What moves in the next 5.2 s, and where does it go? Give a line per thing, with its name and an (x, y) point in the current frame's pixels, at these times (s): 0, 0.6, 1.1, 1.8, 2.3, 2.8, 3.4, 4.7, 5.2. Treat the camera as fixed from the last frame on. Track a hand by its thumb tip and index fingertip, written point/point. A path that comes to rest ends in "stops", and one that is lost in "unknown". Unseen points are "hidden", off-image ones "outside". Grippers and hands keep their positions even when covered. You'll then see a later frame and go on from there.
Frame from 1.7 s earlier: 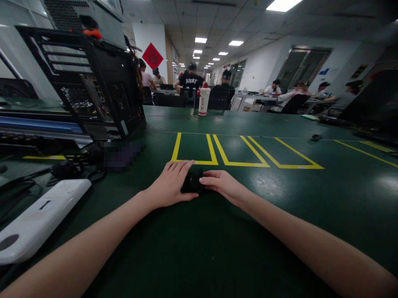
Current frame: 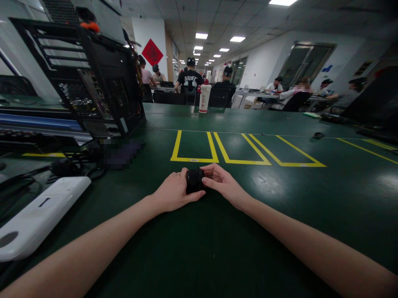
left hand: (210, 192)/(197, 179) (209, 192)/(197, 179) (210, 192)/(197, 180) (209, 194)/(197, 180) (209, 193)/(201, 176) (205, 192)/(205, 161) (205, 193)/(209, 167) stops
right hand: (208, 181)/(205, 171) (209, 186)/(206, 172) (208, 186)/(205, 170) (208, 186)/(207, 173) (209, 182)/(208, 172) (207, 187)/(209, 174) (206, 190)/(207, 175) (206, 186)/(206, 176) (206, 180)/(204, 172)

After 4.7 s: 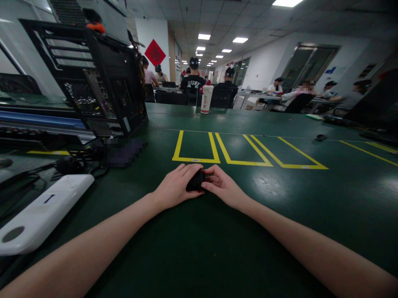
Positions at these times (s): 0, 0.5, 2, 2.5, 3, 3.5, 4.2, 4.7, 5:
right hand: (208, 186)/(208, 176) (208, 180)/(206, 172) (209, 177)/(205, 171) (209, 177)/(206, 171) (208, 179)/(206, 174) (208, 179)/(206, 172) (208, 177)/(206, 171) (208, 180)/(207, 174) (207, 181)/(205, 172)

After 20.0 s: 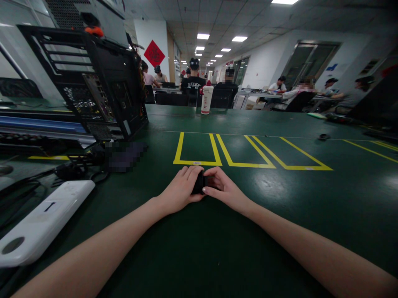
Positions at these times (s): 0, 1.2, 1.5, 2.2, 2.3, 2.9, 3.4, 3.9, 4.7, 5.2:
right hand: (210, 190)/(210, 177) (210, 190)/(208, 177) (211, 186)/(210, 177) (211, 186)/(210, 176) (210, 186)/(208, 175) (214, 189)/(214, 175) (207, 185)/(206, 174) (208, 186)/(205, 177) (210, 182)/(208, 179) (209, 186)/(206, 180)

